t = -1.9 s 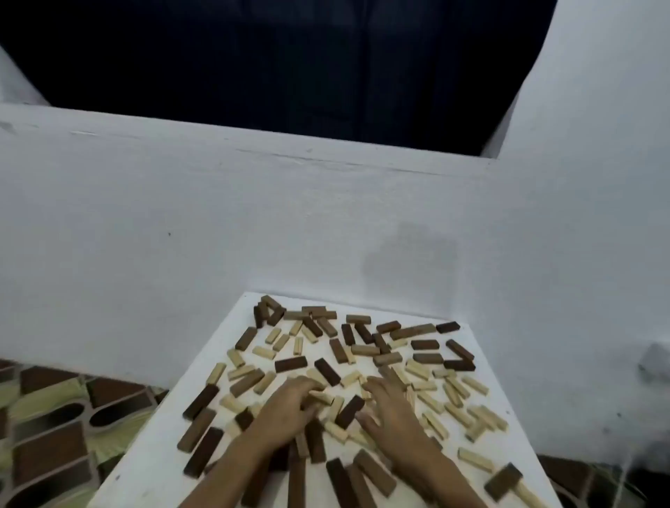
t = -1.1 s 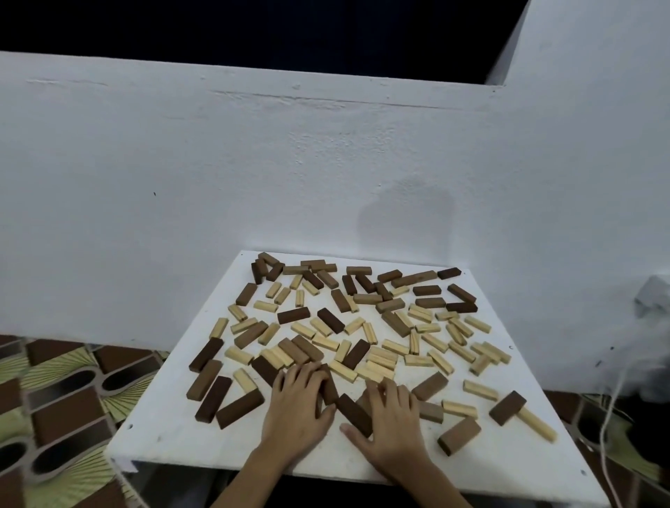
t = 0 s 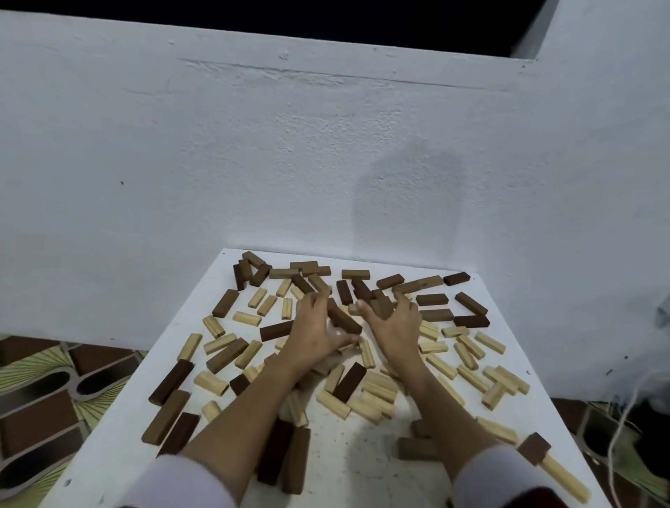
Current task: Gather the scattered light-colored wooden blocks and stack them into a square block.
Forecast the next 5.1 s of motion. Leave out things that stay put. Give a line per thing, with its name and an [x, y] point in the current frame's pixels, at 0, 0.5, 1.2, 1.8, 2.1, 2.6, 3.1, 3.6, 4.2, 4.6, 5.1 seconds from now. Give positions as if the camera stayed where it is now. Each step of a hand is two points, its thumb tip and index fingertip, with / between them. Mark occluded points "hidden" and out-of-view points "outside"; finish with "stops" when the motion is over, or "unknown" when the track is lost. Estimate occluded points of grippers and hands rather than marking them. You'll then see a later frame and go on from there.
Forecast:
dark brown wooden block: hidden hidden hidden hidden hidden hidden [307, 452] [307, 452] [309, 448] [262, 437] [252, 432]
bunch of dark wooden blocks: [284, 456] [284, 456] [283, 438] [288, 439] [291, 443] [295, 442] [310, 402] [352, 307] hidden hidden hidden
bunch of dark wooden blocks: [174, 425] [208, 451] [222, 443] [224, 447] [225, 446] [228, 441] [226, 422] [318, 327] hidden hidden hidden
left hand: [360, 334]/[332, 283] [245, 355]/[235, 332] [250, 461]/[228, 385] [245, 464]/[232, 412] [247, 465]/[233, 409] [247, 454]/[242, 406] [249, 431]/[236, 385] [339, 329]/[321, 288] [233, 357]/[234, 341] [220, 350]/[218, 333] [224, 371]/[221, 358]
right hand: [358, 300]/[395, 290] [257, 434]/[279, 375] [254, 458]/[273, 406] [263, 461]/[276, 428] [266, 461]/[285, 432] [269, 457]/[288, 426] [287, 412]/[306, 388] [336, 296]/[352, 281] [310, 446]/[292, 432] [250, 445]/[256, 419] [230, 440]/[236, 397]

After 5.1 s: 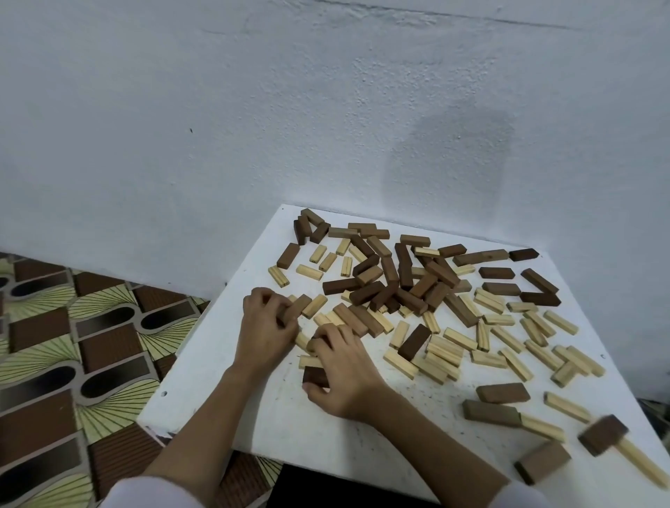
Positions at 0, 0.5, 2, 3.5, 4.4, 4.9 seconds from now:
pair of brown wooden blocks: [497, 403] [497, 403] [497, 403] [499, 400] [504, 388] [492, 348]
brown wooden block: [296, 308] [294, 312] [347, 261] hidden hidden hidden
left hand: [292, 318]/[289, 306] [298, 315]/[292, 293] [349, 267]/[343, 241] [461, 385]/[449, 330] [448, 371]/[452, 347] [443, 365]/[441, 355]
right hand: [302, 379]/[306, 342] [302, 383]/[298, 342] [356, 293]/[380, 260] [481, 410]/[473, 372] [479, 396]/[478, 363] [464, 355]/[474, 330]

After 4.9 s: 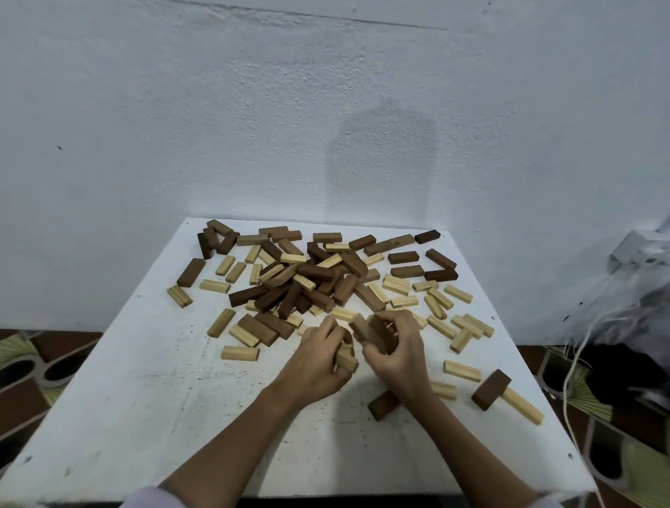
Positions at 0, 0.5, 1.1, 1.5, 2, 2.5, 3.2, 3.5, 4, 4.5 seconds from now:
dark brown wooden block: [491, 389] [491, 389] [491, 389] [467, 388] [436, 388] [431, 388] [431, 388] [432, 388] [432, 390] [440, 387]
brown wooden block: [385, 404] [385, 404] [385, 404] [404, 399] [398, 385] [393, 371] [389, 375] [391, 376] [392, 377] [381, 368]
pair of brown wooden blocks: [374, 333] [350, 263] hidden hidden hidden hidden hidden hidden hidden hidden
bunch of light wooden blocks: [344, 357] [321, 274] hidden hidden hidden hidden hidden hidden hidden hidden
bunch of light wooden blocks: hidden hidden [432, 382] [442, 379] [421, 370] [418, 368] [418, 368] [418, 372] [421, 376] [425, 374]
left hand: [349, 356]/[347, 347] [329, 277]/[326, 267] [384, 318]/[385, 289] [424, 386]/[411, 341] [410, 356]/[410, 329] [412, 368]/[403, 337] [409, 379]/[389, 332] [409, 381]/[383, 324] [412, 381]/[385, 329] [398, 365]/[383, 338]
right hand: [362, 344]/[372, 317] [339, 271]/[356, 258] [434, 324]/[431, 315] [442, 370]/[468, 351] [414, 381]/[429, 357] [412, 381]/[424, 356] [413, 375]/[429, 342] [416, 380]/[424, 346] [410, 379]/[429, 367] [414, 382]/[430, 370]

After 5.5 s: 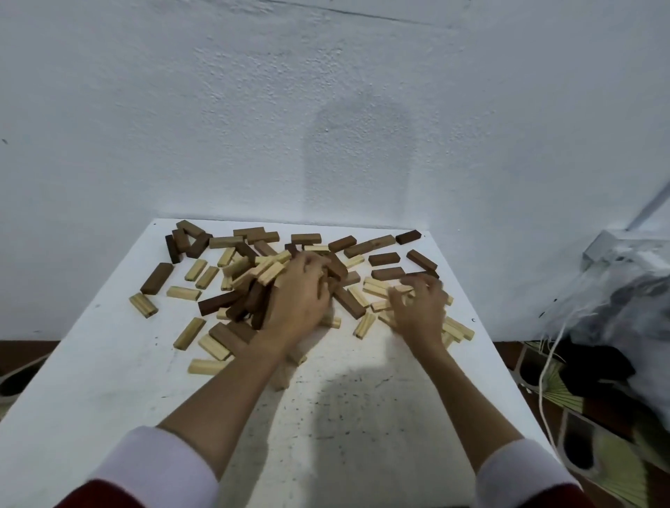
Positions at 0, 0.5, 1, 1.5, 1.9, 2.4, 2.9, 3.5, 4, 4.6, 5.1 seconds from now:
bunch of light wooden blocks: [368, 317] [396, 321] [392, 326] [391, 328] [390, 321] [366, 306] [277, 254] hidden hidden hidden hidden
bunch of light wooden blocks: [453, 331] [421, 321] [425, 328] [424, 335] [426, 338] [416, 340] hidden hidden hidden hidden hidden
light wooden block: hidden [440, 296] [440, 296] [440, 296] [440, 296] [440, 296] [440, 296] [421, 296] [406, 297] [405, 304] [405, 296]
left hand: [324, 277]/[327, 258] [400, 328]/[400, 300] [400, 328]/[392, 305] [402, 330]/[391, 309] [403, 323]/[386, 303] [373, 303]/[364, 292] [283, 251]/[277, 247] [359, 272]/[361, 259] [385, 299]/[389, 276] [386, 306]/[381, 297] [387, 299]/[378, 298]
right hand: [391, 286]/[402, 279] [410, 325]/[416, 303] [410, 326]/[432, 309] [409, 331]/[429, 323] [405, 332]/[430, 321] [399, 330]/[414, 322] [296, 248]/[308, 245] [408, 278]/[403, 269] [410, 302]/[414, 289] [409, 304]/[414, 298] [406, 306]/[413, 299]

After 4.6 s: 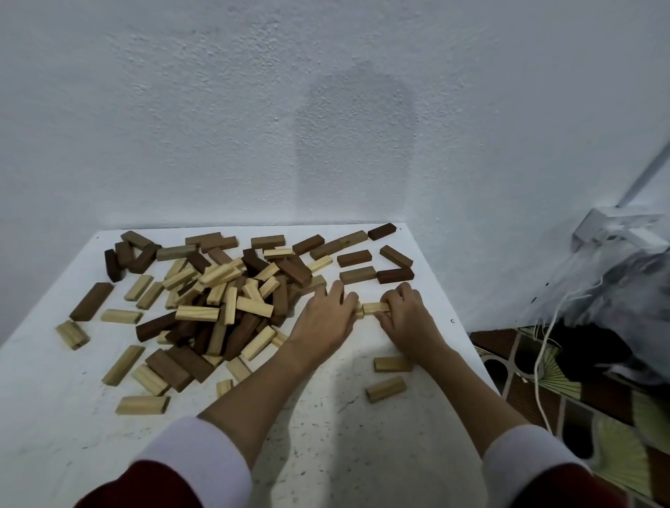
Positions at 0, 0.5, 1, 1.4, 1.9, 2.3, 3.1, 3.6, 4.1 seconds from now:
light wooden block: [376, 308] [375, 300] [282, 249] hidden hidden hidden hidden hidden hidden
pair of light wooden blocks: [389, 376] [389, 376] [389, 376] [389, 376] [333, 372] [293, 369] [297, 360] stops
light wooden block: [141, 404] [141, 404] [141, 404] [141, 404] [141, 404] [141, 404] [149, 421] [134, 423] [134, 423]
left hand: [353, 312]/[349, 303] [354, 306]/[345, 305] [256, 231]/[251, 242] [227, 263]/[224, 257] [211, 289]/[204, 279] [126, 320]/[117, 311] [165, 330]/[164, 320] [127, 290]/[118, 279] [158, 283]/[166, 287]
right hand: [380, 308]/[386, 300] [377, 311]/[384, 302] [283, 250]/[291, 252] [245, 272]/[250, 271] [385, 329]/[383, 328] [297, 312]/[310, 311] [274, 312]/[289, 300] [327, 271]/[337, 265] [318, 270]/[320, 275]

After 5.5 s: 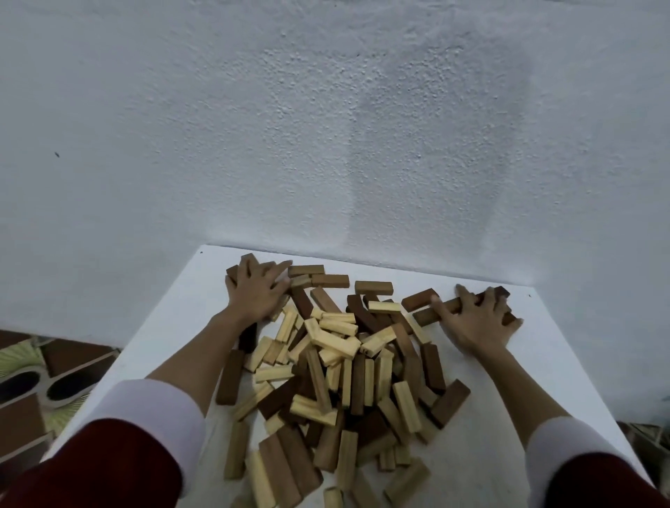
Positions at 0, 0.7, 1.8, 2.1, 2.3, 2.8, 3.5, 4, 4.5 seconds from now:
dark brown wooden block: [496, 294] [501, 327] stops
left hand: [289, 275]/[290, 261] [271, 307]/[269, 288] [313, 282]/[319, 265] [320, 283]/[335, 271] [322, 288]/[343, 272] [290, 319]/[306, 300] outside outside outside
right hand: [436, 296]/[458, 287] [415, 309]/[424, 288] [365, 295]/[348, 277] [373, 293]/[364, 280] [386, 296]/[372, 285] [379, 391]/[361, 372] outside outside outside

